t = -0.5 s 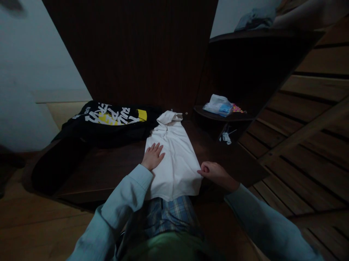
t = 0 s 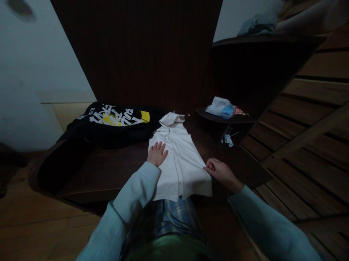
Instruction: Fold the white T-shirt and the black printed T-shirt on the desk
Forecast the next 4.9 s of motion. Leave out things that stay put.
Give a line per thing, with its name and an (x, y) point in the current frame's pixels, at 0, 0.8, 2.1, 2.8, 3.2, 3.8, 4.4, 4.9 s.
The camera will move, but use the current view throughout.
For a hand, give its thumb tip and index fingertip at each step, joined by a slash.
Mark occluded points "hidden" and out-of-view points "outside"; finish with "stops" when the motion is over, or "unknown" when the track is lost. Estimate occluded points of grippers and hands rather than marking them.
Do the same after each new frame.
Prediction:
white T-shirt: (178, 158) (177, 156) (175, 159) (182, 189) (182, 172) (178, 154) (178, 163) (176, 165)
right hand: (205, 168)/(208, 170) (180, 174)/(182, 179) (212, 192)/(209, 186) (232, 216)/(226, 206) (222, 179)/(218, 179) (207, 167)/(209, 163) (210, 178)/(209, 175) (184, 155)/(181, 153)

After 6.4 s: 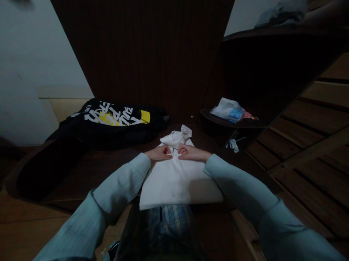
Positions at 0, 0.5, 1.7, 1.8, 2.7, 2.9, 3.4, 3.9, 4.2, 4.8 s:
left hand: (174, 158)/(169, 155) (176, 161)/(170, 161) (173, 162)/(175, 159) (173, 162)/(175, 159) (158, 162)/(156, 159) (158, 161)/(156, 159) (158, 161)/(153, 160) (157, 160)/(154, 156) (152, 167)/(154, 153) (173, 158)/(174, 155)
right hand: (178, 159)/(180, 154) (177, 159)/(178, 159) (180, 160)/(178, 159) (179, 161)/(177, 158) (175, 159)/(175, 157) (174, 160)/(172, 157) (174, 161)/(173, 157) (174, 160)/(175, 158) (174, 160)/(175, 158) (173, 159)/(174, 155)

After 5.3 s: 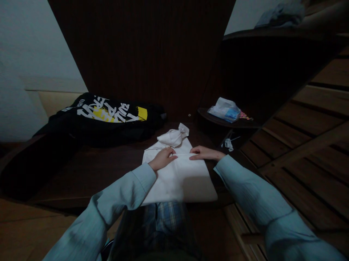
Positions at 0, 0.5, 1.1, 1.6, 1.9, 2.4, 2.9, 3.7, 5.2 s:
left hand: (176, 157)/(175, 156) (176, 159)/(177, 154) (172, 158)/(171, 157) (171, 157)/(170, 157) (172, 157)/(170, 158) (169, 156)/(167, 156) (158, 157)/(155, 159) (164, 158)/(162, 156) (172, 162)/(169, 150)
right hand: (189, 159)/(191, 159) (184, 158)/(183, 156) (177, 159)/(179, 158) (178, 159)/(180, 158) (181, 159)/(182, 159) (181, 156)/(182, 157) (194, 159)/(198, 160) (186, 156)/(189, 158) (178, 148)/(177, 142)

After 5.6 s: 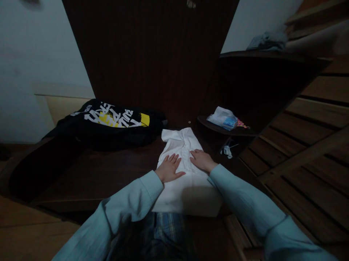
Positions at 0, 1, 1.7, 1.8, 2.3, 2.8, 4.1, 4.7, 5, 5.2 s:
right hand: (191, 157)/(190, 153) (166, 136)/(167, 133) (182, 139)/(183, 142) (181, 139)/(183, 141) (178, 138)/(180, 133) (177, 140)/(181, 135) (181, 138)/(178, 137) (183, 138)/(180, 136) (184, 138)/(182, 136) (189, 137)/(186, 135)

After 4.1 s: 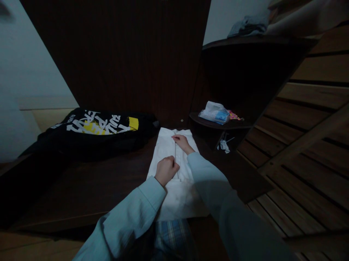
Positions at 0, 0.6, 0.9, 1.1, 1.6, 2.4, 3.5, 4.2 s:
left hand: (175, 164)/(174, 165) (178, 162)/(177, 166) (178, 165)/(178, 167) (180, 165)/(179, 168) (182, 168)/(180, 169) (179, 166)/(179, 169) (180, 168)/(182, 160) (180, 168)/(182, 160)
right hand: (174, 138)/(171, 138) (176, 138)/(173, 137) (178, 138)/(175, 136) (182, 137)/(180, 134) (176, 139)/(178, 137) (181, 134)/(180, 135) (176, 135)/(176, 132) (173, 135)/(175, 130)

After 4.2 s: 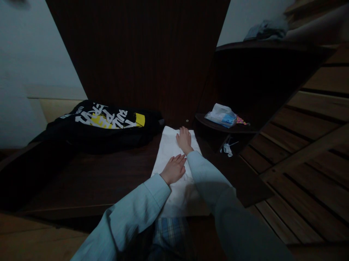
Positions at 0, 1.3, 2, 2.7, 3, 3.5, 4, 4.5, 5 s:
left hand: (184, 167)/(186, 160) (184, 168)/(186, 161) (184, 171)/(186, 168) (184, 167)/(186, 159) stops
right hand: (178, 134)/(180, 129) (170, 136)/(173, 130) (157, 136)/(162, 131) (180, 132)/(181, 130) (175, 136)/(179, 133) (181, 135)/(185, 133) (182, 135)/(183, 130) (178, 136)/(177, 134) (177, 134)/(176, 133)

